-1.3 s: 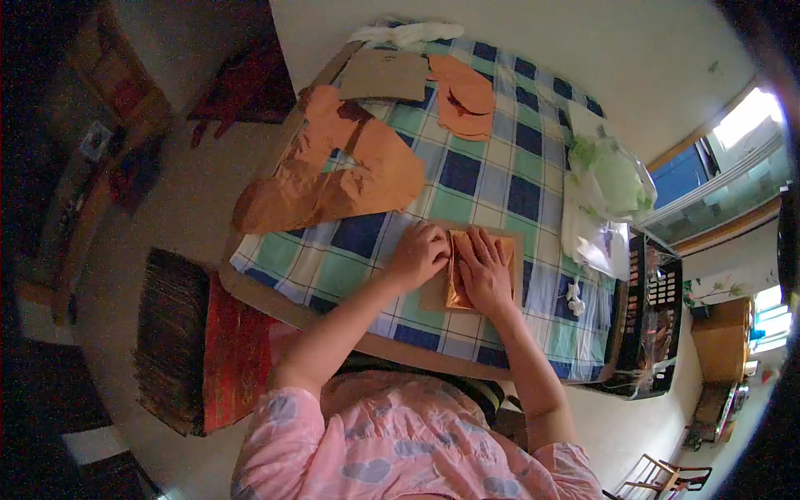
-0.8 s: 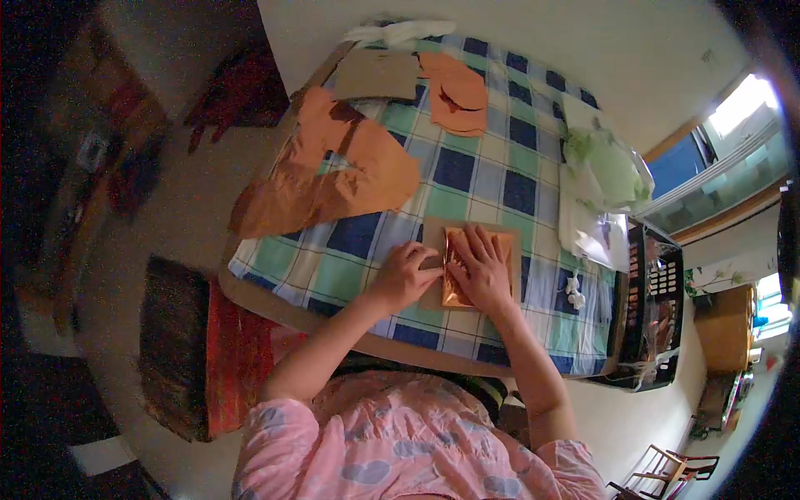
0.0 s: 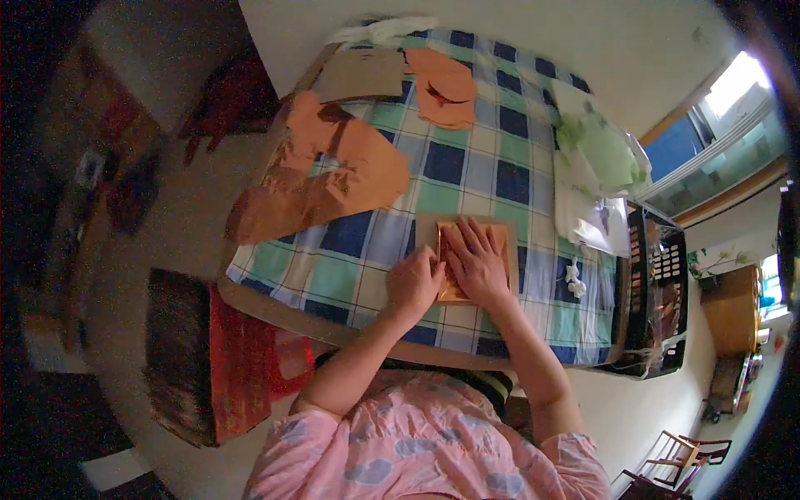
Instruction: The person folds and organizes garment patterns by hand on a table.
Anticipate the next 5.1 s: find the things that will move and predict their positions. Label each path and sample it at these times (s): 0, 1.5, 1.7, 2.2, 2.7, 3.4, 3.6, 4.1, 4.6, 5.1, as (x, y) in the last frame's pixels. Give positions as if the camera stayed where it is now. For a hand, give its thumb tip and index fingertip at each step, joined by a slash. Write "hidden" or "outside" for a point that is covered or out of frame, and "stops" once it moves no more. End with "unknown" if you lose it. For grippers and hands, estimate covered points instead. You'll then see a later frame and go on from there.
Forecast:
left hand: (442, 261)/(432, 259) (438, 261)/(429, 266) (441, 266)/(435, 274) (439, 271)/(430, 275) (441, 276)/(433, 270) (441, 281)/(440, 271) (437, 290)/(437, 279) (434, 289)/(438, 271) (426, 272)/(433, 250) (428, 262)/(434, 251)

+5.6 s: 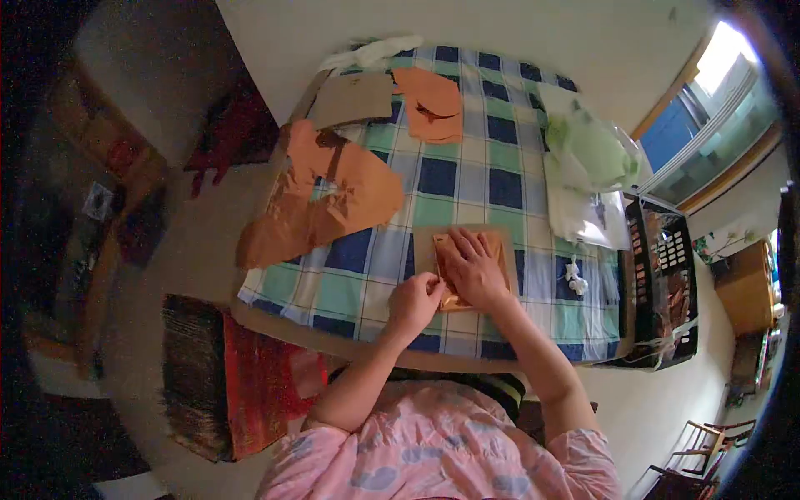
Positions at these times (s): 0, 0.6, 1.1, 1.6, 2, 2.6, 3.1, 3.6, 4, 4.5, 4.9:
left hand: (441, 280)/(435, 283) (440, 285)/(435, 292) (435, 312)/(431, 308) (434, 316)/(437, 299) (435, 317)/(439, 295) (435, 318)/(437, 301) (436, 316)/(440, 298) stops
right hand: (449, 267)/(444, 247) (444, 270)/(442, 245) (443, 270)/(443, 246) (442, 272)/(441, 240) (461, 295)/(446, 281) (460, 255)/(440, 241) (466, 307)/(449, 287) (478, 335)/(461, 310) (540, 328)/(529, 306) (583, 243)/(587, 231) (585, 238)/(583, 231)

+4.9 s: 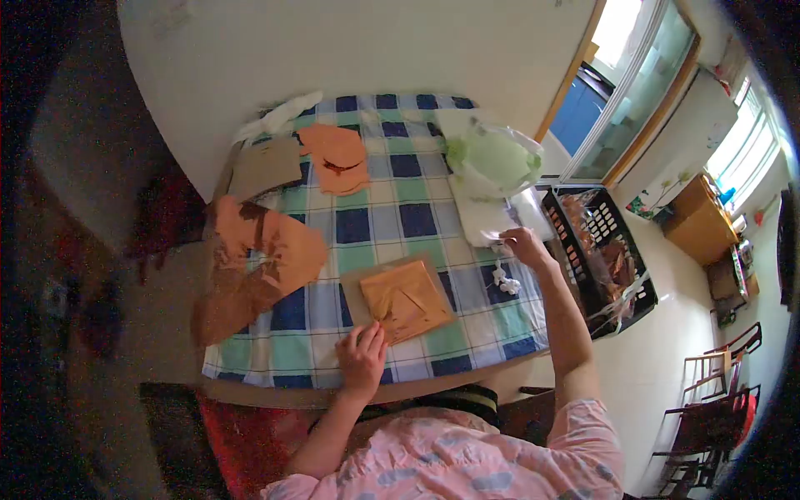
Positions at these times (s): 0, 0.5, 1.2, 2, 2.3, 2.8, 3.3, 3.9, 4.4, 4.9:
folded orange foil piece on cardboard backing: (401, 300) (400, 299) (399, 300) (401, 299) (401, 299) (398, 302) (397, 303) (399, 302) (457, 314) (426, 315)
clear plastic bag with printed warning: (519, 220) (513, 219) (517, 217) (518, 219) (517, 219) (441, 190) (379, 237) (367, 236) (373, 239) (367, 246)
left hand: (384, 346)/(381, 331) (383, 345)/(378, 331) (383, 346)/(378, 332) (385, 347)/(380, 332) (384, 347)/(379, 333) (385, 347)/(379, 332) (384, 345)/(379, 331) (385, 347)/(380, 333) (367, 271)/(368, 265) (380, 274)/(378, 276)
right hand: (505, 241)/(501, 235) (513, 226)/(514, 224) (512, 244)/(504, 236) (537, 270)/(540, 269) (499, 226)/(505, 224) (492, 201)/(483, 193) (437, 265)/(442, 258) (429, 309)/(432, 293) (485, 325)/(488, 309) (457, 323)/(459, 310)

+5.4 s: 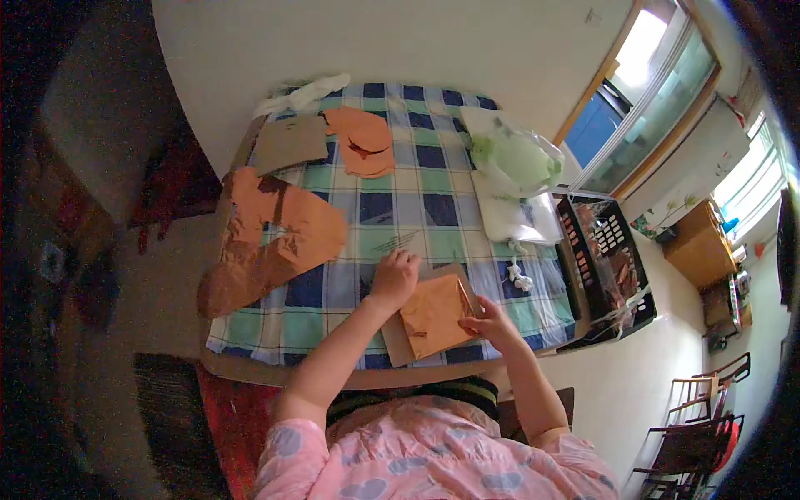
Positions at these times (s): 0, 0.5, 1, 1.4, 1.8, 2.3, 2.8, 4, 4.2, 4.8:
folded orange foil piece on cardboard backing: (436, 315) (439, 315) (438, 311) (430, 296) (424, 298) (422, 290) (419, 272) (418, 273) (420, 275) (413, 268)
clear plastic bag with printed warning: (395, 240) (393, 241) (400, 243) (414, 243) (405, 244) (408, 251) (414, 263) (419, 279) stops
left hand: (414, 268)/(414, 265) (413, 271)/(413, 266) (419, 276)/(417, 270) (422, 282)/(420, 276) (418, 282)/(418, 275) (390, 256)/(384, 248) (420, 266)/(433, 267) (441, 341)/(437, 328) (427, 343)/(426, 325) (423, 354)/(426, 334)
right hand: (462, 319)/(465, 301) (467, 319)/(467, 297) (467, 316)/(468, 296) (455, 301)/(462, 281) (463, 332)/(448, 312) (455, 316)/(451, 312) (451, 300)/(449, 293) (452, 313)/(447, 307) (455, 323)/(449, 314) (433, 319)/(423, 303)

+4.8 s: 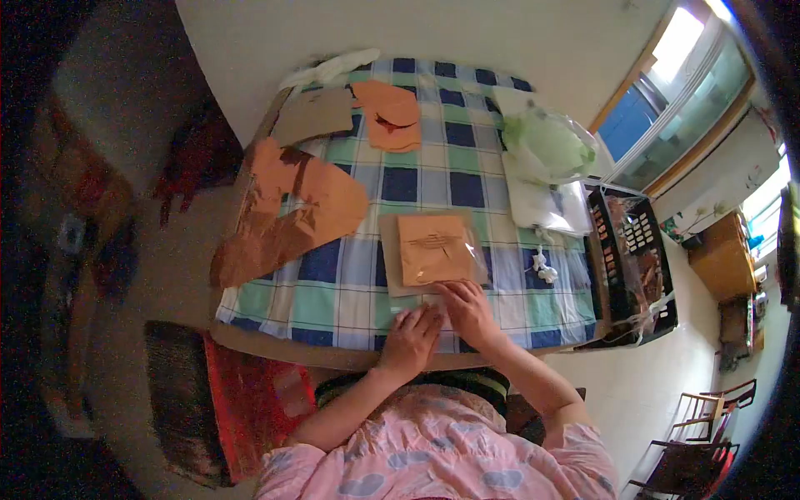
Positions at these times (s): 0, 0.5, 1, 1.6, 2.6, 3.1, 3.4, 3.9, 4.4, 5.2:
left hand: (435, 340)/(441, 319) (421, 293)/(432, 270) (424, 285)/(434, 261) (427, 278)/(434, 259) (433, 293)/(438, 274) stops
right hand: (450, 304)/(440, 286) (553, 284)/(557, 276) (557, 250)/(552, 243) (533, 249)/(532, 245) (584, 277)/(584, 276) (523, 303)/(524, 302) (488, 305)/(492, 305) (489, 293)/(492, 289) (474, 318)/(471, 303) (480, 305)/(486, 294)

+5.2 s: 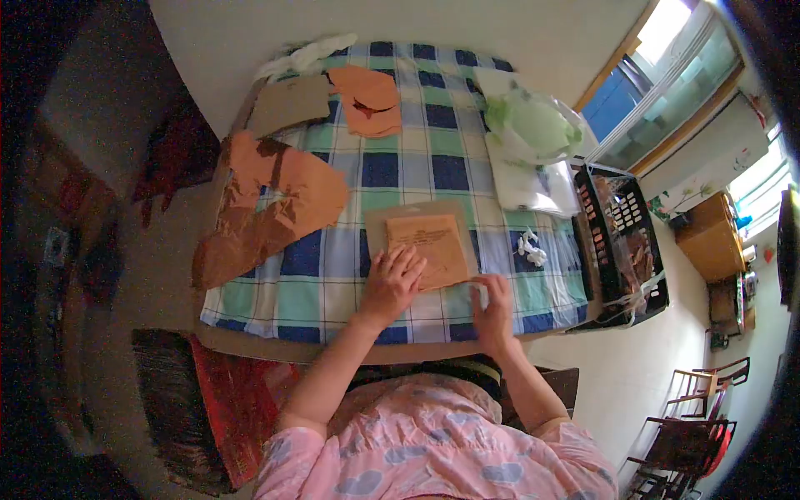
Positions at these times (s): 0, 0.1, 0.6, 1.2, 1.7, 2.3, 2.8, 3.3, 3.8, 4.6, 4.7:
left hand: (419, 279)/(423, 262) (421, 280)/(422, 258) (426, 284)/(421, 260) (457, 280)/(455, 267) (478, 291)/(476, 283) (475, 291)/(475, 284) (443, 293)/(437, 300) (162, 256)/(159, 258) (402, 320)/(404, 295) (380, 288)/(379, 278) (375, 286)/(375, 270)
right hand: (469, 292)/(475, 280) (483, 279)/(490, 277) (481, 278)/(488, 278) (478, 277)/(482, 278) (480, 275)/(480, 278) (481, 276)/(482, 279) (485, 277)/(487, 279) (487, 287)/(484, 279) (490, 284)/(487, 281) (493, 269)/(492, 260) (493, 266)/(492, 258)

